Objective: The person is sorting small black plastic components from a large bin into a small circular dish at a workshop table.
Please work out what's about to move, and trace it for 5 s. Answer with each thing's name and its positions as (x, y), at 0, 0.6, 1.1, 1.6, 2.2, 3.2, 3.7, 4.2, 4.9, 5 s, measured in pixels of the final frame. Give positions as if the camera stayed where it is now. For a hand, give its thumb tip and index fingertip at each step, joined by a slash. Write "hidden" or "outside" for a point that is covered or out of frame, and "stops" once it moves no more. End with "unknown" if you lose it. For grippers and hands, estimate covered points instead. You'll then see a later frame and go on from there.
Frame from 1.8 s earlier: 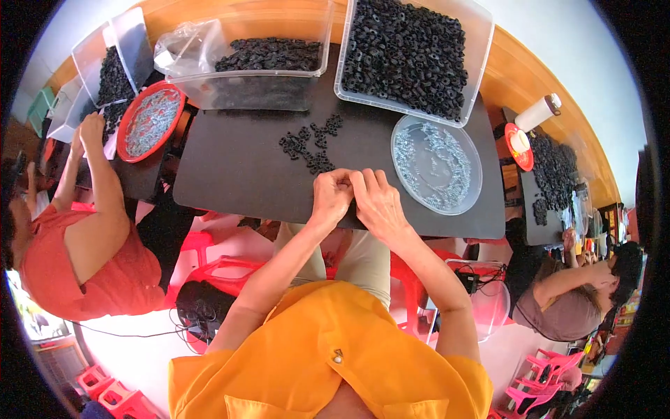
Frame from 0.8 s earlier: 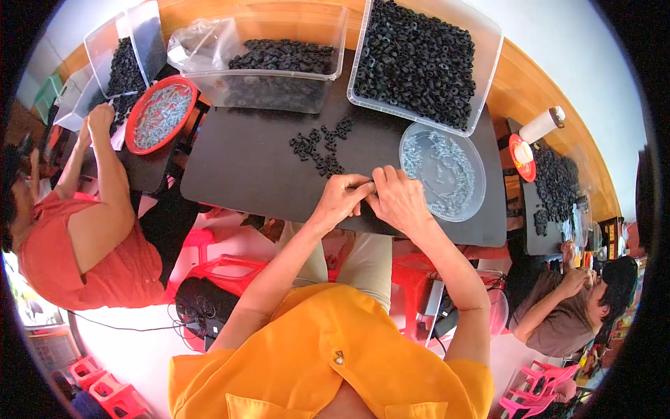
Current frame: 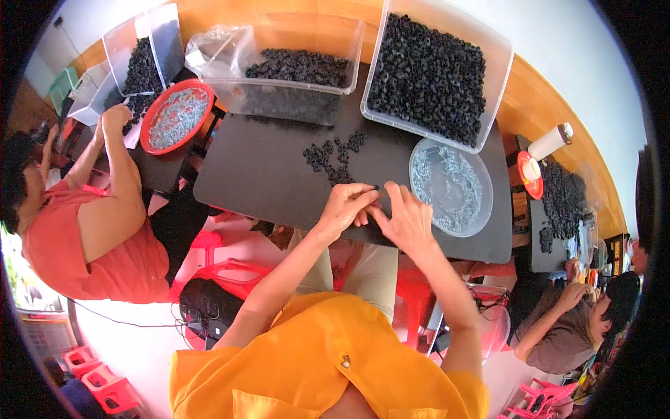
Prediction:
pile of small black rings: (334, 157) (334, 157) (324, 167) (341, 167) (353, 171) (346, 168) stops
small metal pin: hidden hidden hidden hidden hidden hidden hidden hidden (408, 206) (388, 211)
left hand: (376, 190)/(379, 195) (329, 73)/(324, 66) (367, 153)/(366, 132) (328, 162)/(317, 140) (356, 169)/(342, 138) (388, 84)/(392, 81) (386, 112)/(391, 102) (371, 211)/(370, 197) (366, 207)/(367, 197) (365, 207)/(365, 197)
right hand: (376, 207)/(392, 190) (372, 209)/(380, 205) (370, 211)/(377, 214) (371, 209)/(378, 211) (371, 210)/(378, 213) (371, 205)/(377, 207) (400, 213)/(404, 215) (444, 187)/(451, 188) (414, 208)/(413, 201) (395, 214)/(393, 207)

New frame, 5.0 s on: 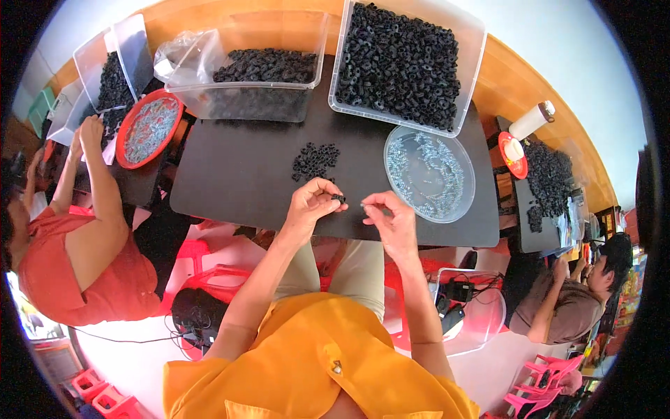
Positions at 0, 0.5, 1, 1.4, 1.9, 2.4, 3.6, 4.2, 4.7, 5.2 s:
black plastic component: (339, 199) (347, 209) (344, 210) (314, 195) (344, 201) (347, 207) (348, 204) stops
small black ring: hidden hidden hidden hidden (364, 194) (354, 208) hidden hidden hidden hidden
left hand: (338, 202)/(336, 192) (344, 213)/(345, 204) (340, 213)/(338, 205) (312, 201)/(309, 192) (343, 206)/(341, 198) (345, 212)/(349, 202) (345, 206)/(345, 200) (346, 205)/(346, 202) (348, 204)/(349, 206) (348, 206)/(347, 216)
right hand: (370, 206)/(367, 200) (357, 211)/(360, 206) (352, 204)/(354, 195) (337, 181)/(338, 175) (365, 198)/(367, 192) (361, 209)/(359, 201) (358, 206)/(356, 198) (351, 209)/(356, 187) (353, 210)/(363, 201) (351, 209)/(364, 204)

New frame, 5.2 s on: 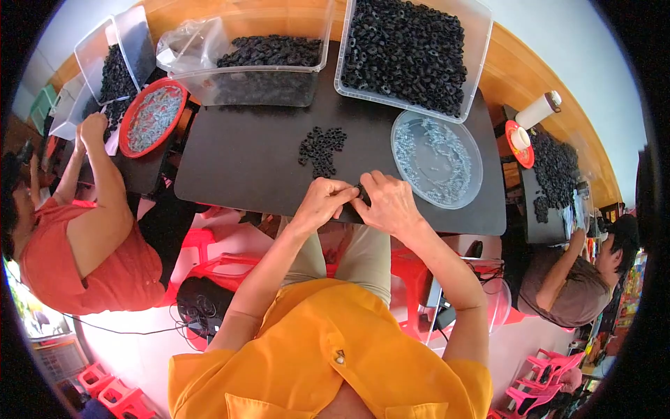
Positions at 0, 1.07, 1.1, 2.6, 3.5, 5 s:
left hand: (356, 190)/(354, 200) (323, 139)/(328, 150) (312, 119)/(317, 129) (381, 94)/(383, 86) (348, 195)/(351, 179) (350, 191)/(352, 184)

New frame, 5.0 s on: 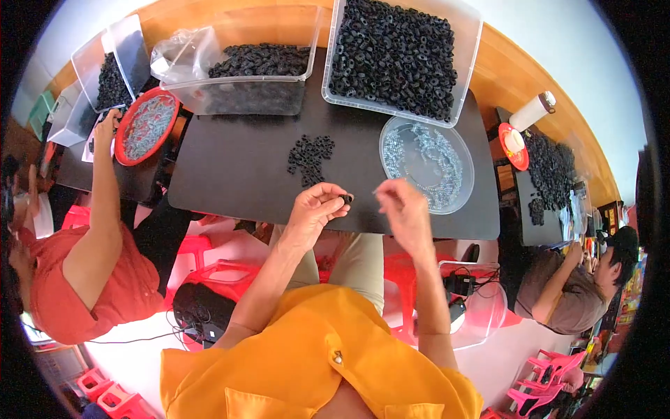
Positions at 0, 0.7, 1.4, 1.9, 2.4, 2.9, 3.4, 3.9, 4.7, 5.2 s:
black plastic component: (347, 199) (353, 210) (325, 197) (334, 196) (334, 196) (339, 201) (342, 205) (342, 203) hidden hidden
small black ring: hidden hidden hidden hidden (344, 169) (345, 200) (347, 203) hidden hidden hidden
left hand: (340, 199)/(342, 192) (347, 213)/(349, 205) (325, 202)/(324, 193) (331, 203)/(330, 193) (332, 201)/(331, 192) (336, 203)/(338, 195) (336, 205)/(341, 199) (341, 207)/(342, 202) (341, 199)/(340, 196) (338, 196)/(338, 194)
right hand: (386, 194)/(386, 189) (363, 210)/(367, 203) (343, 162)/(342, 156) (341, 163)/(340, 157) (349, 172)/(346, 166) (351, 198)/(345, 191) (353, 202)/(348, 197) (353, 202)/(350, 197) (347, 208)/(344, 194) (343, 210)/(339, 195)

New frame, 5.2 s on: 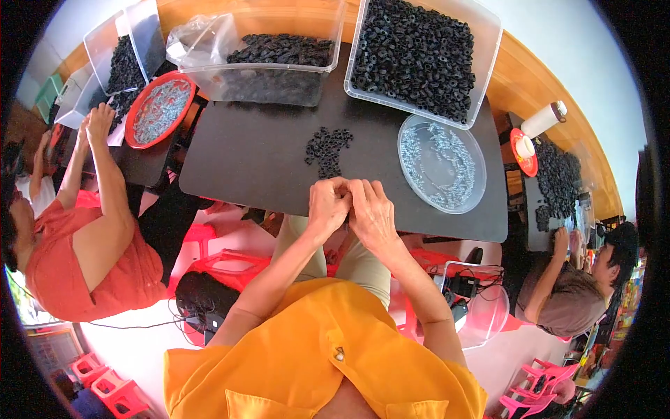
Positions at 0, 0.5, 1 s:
left hand: (352, 190)/(351, 188) (282, 43)/(276, 37) (331, 129)/(332, 123)
right hand: (357, 204)/(353, 189) (364, 200)/(373, 187) (364, 202)/(368, 195)

